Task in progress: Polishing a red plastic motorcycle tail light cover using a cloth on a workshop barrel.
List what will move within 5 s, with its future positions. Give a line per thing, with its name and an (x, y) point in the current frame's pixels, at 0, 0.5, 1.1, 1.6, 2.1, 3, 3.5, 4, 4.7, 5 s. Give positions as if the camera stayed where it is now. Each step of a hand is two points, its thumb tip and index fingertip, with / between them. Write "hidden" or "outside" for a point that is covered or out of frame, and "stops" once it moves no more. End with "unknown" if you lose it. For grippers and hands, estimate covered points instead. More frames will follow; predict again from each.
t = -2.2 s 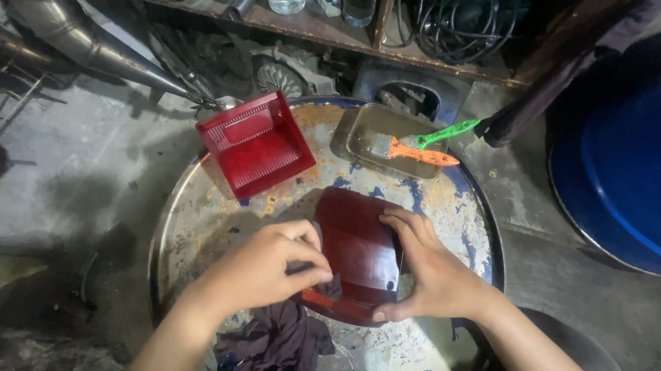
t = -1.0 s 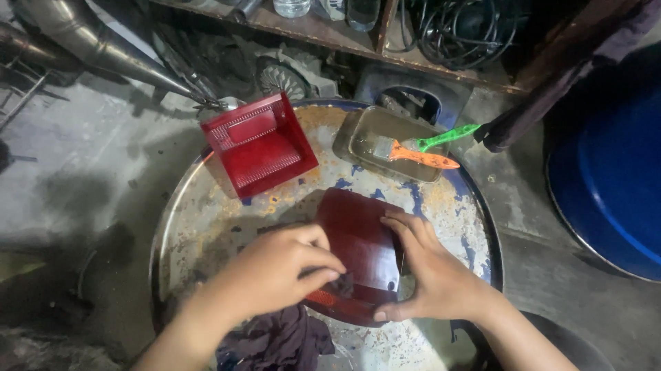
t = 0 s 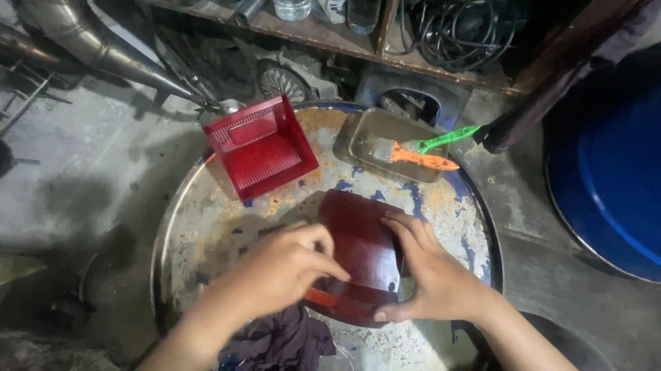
dark purple cloth: (284, 332) (286, 331) (287, 334) (274, 253) (293, 335) (295, 338) (294, 338) (282, 329) (298, 338) (291, 339)
left hand: (323, 270)/(346, 276) (323, 278)/(337, 279) (344, 286)/(344, 287) (362, 303)/(359, 292) (347, 280)/(338, 278) (354, 281)/(348, 273) (353, 283)/(349, 272) (316, 270)/(330, 273) (340, 286)/(368, 279) (344, 302)/(345, 292)

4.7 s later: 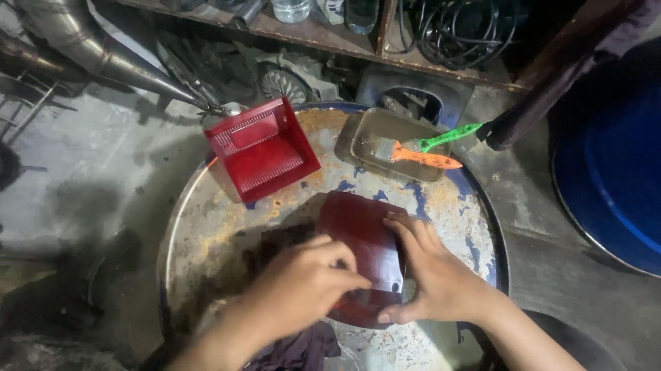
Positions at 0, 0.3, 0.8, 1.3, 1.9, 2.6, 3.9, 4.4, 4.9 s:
dark purple cloth: (302, 340) (294, 340) (292, 341) (297, 347) (303, 344) (287, 335) (286, 333) (293, 342) (289, 340)
left hand: (343, 287)/(371, 280) (347, 303)/(348, 293) (346, 312)/(353, 306) (352, 313)/(355, 309) (360, 292)/(366, 289) (340, 302)/(345, 297) (338, 295)/(333, 292) (351, 298)/(349, 293) (340, 309)/(342, 310)

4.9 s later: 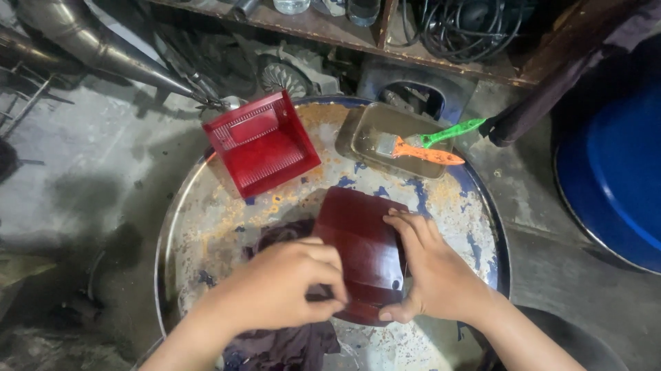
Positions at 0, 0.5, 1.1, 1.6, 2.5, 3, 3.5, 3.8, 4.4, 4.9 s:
dark purple cloth: (289, 338) (278, 259) (320, 337) (292, 314) (289, 248) (292, 335) (294, 335) (298, 348) stops
left hand: (340, 307)/(342, 307) (360, 331)/(357, 331) (357, 277)/(352, 263) (325, 279)/(319, 250) (367, 296)/(383, 273) (320, 282)/(333, 284) (354, 308)/(342, 303) (375, 313)/(369, 300) (355, 314)/(366, 293) (351, 316)/(348, 296)

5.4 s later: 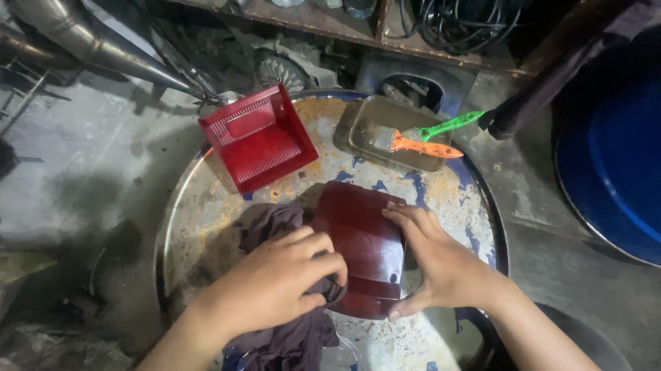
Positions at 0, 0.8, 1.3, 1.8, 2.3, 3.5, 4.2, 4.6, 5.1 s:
dark purple cloth: (289, 332) (293, 335) (289, 334) (290, 340) (293, 336) (284, 325) (277, 248) stops
left hand: (322, 305)/(336, 285) (327, 308)/(337, 291) (316, 303)/(332, 289) (343, 311)/(347, 283) (340, 309)/(352, 271) (326, 306)/(335, 252) (372, 310)/(378, 298) (375, 300)/(385, 288) (359, 314)/(375, 288)

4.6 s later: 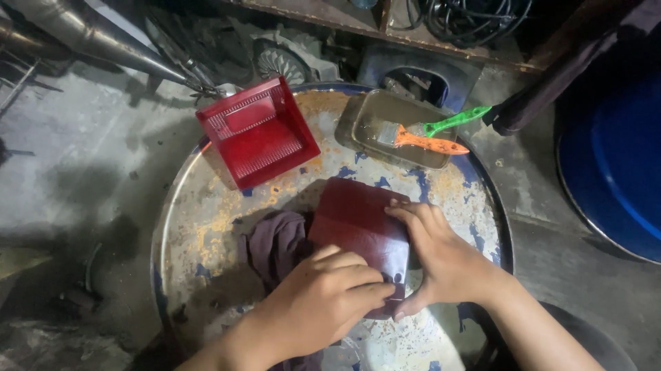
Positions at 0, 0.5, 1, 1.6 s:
dark purple cloth: (279, 253) (278, 249) (292, 333) (284, 324)
left hand: (380, 302)/(391, 289) (363, 316)/(380, 289) (334, 297)/(338, 279) (306, 287)/(320, 278)

